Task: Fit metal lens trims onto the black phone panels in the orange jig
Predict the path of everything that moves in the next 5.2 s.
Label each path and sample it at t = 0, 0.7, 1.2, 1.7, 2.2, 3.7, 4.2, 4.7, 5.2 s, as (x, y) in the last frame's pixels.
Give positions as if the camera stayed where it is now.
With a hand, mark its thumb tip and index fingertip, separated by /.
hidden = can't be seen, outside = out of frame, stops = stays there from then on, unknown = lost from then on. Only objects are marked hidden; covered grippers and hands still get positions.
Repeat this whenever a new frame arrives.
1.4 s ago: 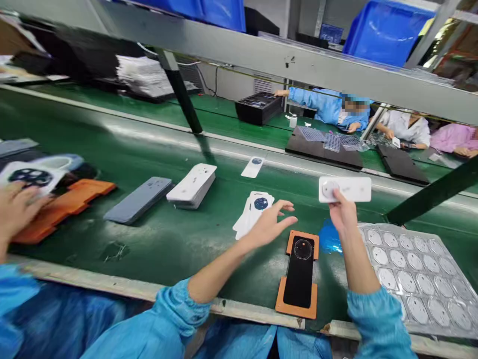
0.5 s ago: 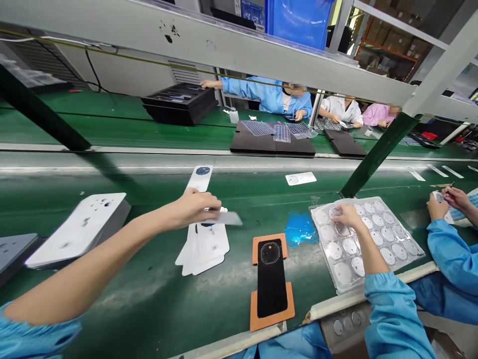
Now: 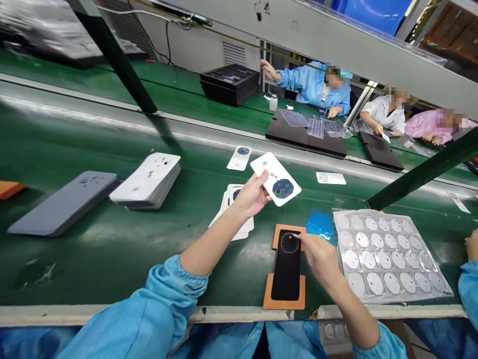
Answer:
white phone back panel: (275, 178) (270, 180) (291, 202) (300, 212) (270, 188) (288, 267) stops
round metal lens trim: (294, 235) (285, 240) (288, 241) (288, 241) (288, 241) hidden hidden hidden hidden
left hand: (273, 171)/(271, 172) (285, 193)/(284, 189) (298, 205)/(308, 204) (302, 222)/(312, 204) (269, 187)/(279, 192) (277, 275)/(287, 250) (297, 235)/(289, 232) (290, 242)/(293, 229) (283, 248)/(289, 231)
right hand: (306, 243)/(297, 237) (289, 251)/(280, 247) (306, 208)/(306, 208) (307, 210)/(306, 210) (333, 229)/(333, 234) (294, 271)/(290, 244) (294, 272)/(290, 245) (301, 276)/(292, 248) (302, 282)/(293, 252)

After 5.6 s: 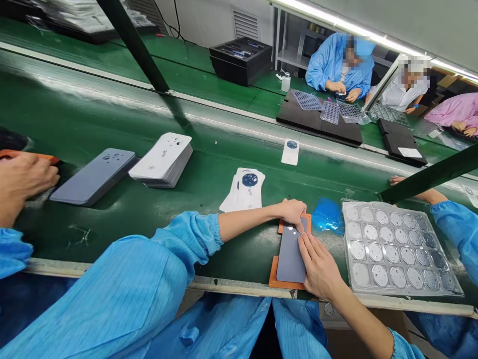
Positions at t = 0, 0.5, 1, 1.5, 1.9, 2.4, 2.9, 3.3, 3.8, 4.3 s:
white phone back panel: (292, 254) (291, 260) (330, 231) (326, 228) (324, 228) (322, 231) (327, 230) (330, 230) (354, 169) (354, 169)
white phone back panel: (291, 152) (291, 152) (291, 152) (291, 152) (291, 152) (291, 152) (291, 152) (291, 152) (291, 152) (304, 140)
round metal lens trim: hidden hidden (309, 223) (312, 224) (310, 226) (310, 229) (314, 228) (317, 225) (346, 165) hidden
left hand: (304, 234)/(303, 218) (301, 231)/(300, 222) (307, 210)/(309, 207) (308, 235)/(312, 219) (306, 238)/(311, 221) (312, 223)/(308, 218) (313, 225)/(310, 218) (312, 233)/(310, 218) (295, 168)/(295, 172) (262, 146)/(263, 158)
right hand: (307, 270)/(299, 240) (307, 273)/(299, 240) (325, 238)/(319, 236) (323, 232)/(324, 232) (323, 231)/(323, 233) (324, 236)/(326, 238) (328, 236)/(329, 237) (329, 237)/(330, 238) (346, 172)/(346, 177) (316, 150)/(322, 150)

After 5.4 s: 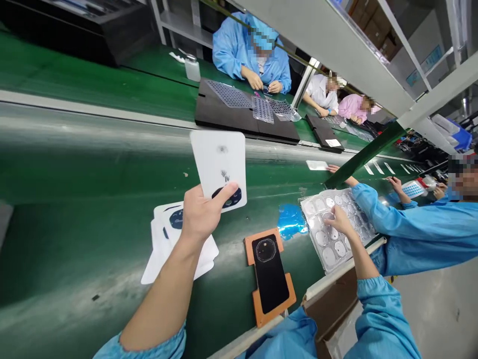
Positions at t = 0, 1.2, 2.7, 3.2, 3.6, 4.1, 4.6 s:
white phone back panel: (220, 170) (268, 198) (291, 267) (281, 273) (276, 273) (275, 273) (305, 235)
round metal lens trim: (328, 217) (269, 254) hidden hidden hidden hidden (289, 238)
left hand: (236, 183)/(233, 180) (275, 198)/(274, 208) (268, 263)/(282, 250) (260, 271)/(266, 258) (260, 282)/(265, 256) (260, 281)/(265, 259) (280, 241)/(277, 222)
right hand: (330, 220)/(331, 214) (285, 217)/(283, 213) (294, 250)/(282, 241) (286, 259)/(273, 254) (282, 264)/(269, 248) (286, 275)/(271, 254) (304, 237)/(301, 235)

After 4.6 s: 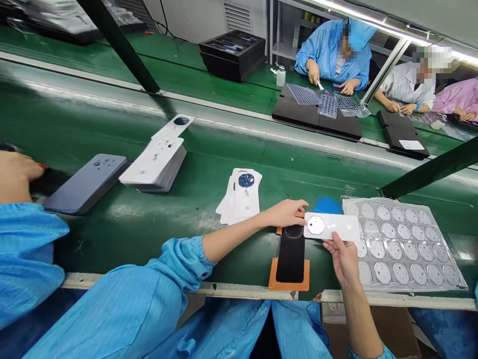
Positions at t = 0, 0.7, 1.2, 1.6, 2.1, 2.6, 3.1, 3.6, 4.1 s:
white phone back panel: (332, 227) (332, 229) (346, 247) (329, 221) (332, 156) stops
white phone back panel: (246, 194) (246, 194) (246, 194) (246, 194) (243, 197) (246, 190) (242, 188) (230, 184) (249, 183)
round metal lens trim: (316, 225) (317, 227) (309, 226) (297, 224) (321, 155) stops
round metal lens trim: hidden hidden hidden hidden hidden (361, 244) (356, 240) (295, 228) (290, 229)
left hand: (307, 225)/(309, 207) (310, 227)/(311, 220) (316, 231)/(320, 236) (297, 223)/(291, 221) (254, 197)/(236, 185) (261, 200)/(240, 185) (242, 192)/(233, 185) (223, 181)/(219, 187) (244, 204)/(244, 184)
right hand: (332, 232)/(331, 230) (322, 235)/(323, 229) (332, 240)/(335, 236) (312, 227)/(314, 223) (293, 188)/(295, 188) (364, 245)/(365, 239) (360, 242)/(359, 240) (295, 219)/(302, 228) (299, 217)/(307, 224)

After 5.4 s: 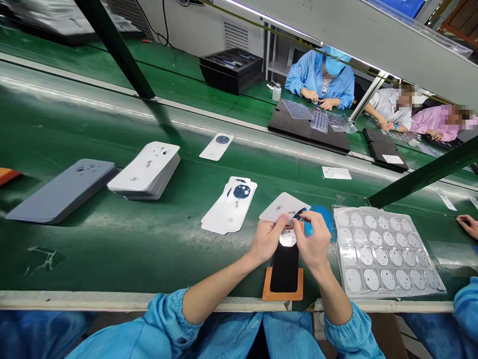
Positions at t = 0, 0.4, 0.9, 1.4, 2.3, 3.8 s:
white phone back panel: (285, 208) (285, 216) (294, 220) (269, 200) (289, 259) (294, 261)
left hand: (288, 214)/(295, 216) (290, 219)/(298, 216) (294, 227)/(303, 214) (270, 203)/(279, 205) (277, 249)/(288, 243) (277, 254)/(288, 226)
right hand: (299, 220)/(299, 218) (302, 217)/(299, 218) (304, 218)/(300, 217) (325, 218)/(324, 223) (302, 253)/(291, 241) (308, 262)/(295, 249)

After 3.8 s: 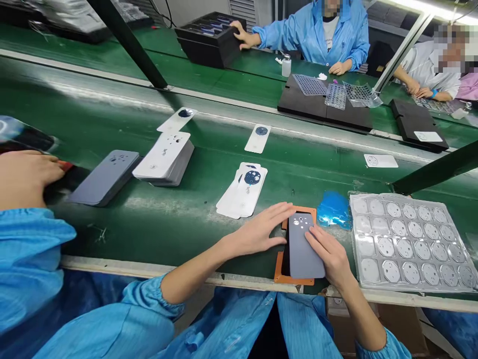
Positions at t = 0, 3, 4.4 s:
white phone back panel: (305, 246) (347, 163) (347, 163)
white phone back panel: (258, 138) (301, 139) (249, 191)
round metal lens trim: hidden (398, 268) (290, 222)
left hand: (286, 240)/(297, 213) (303, 142)/(294, 138) (279, 195)/(277, 197)
right hand: (318, 250)/(305, 236) (398, 261)/(393, 254) (299, 233)/(292, 226)

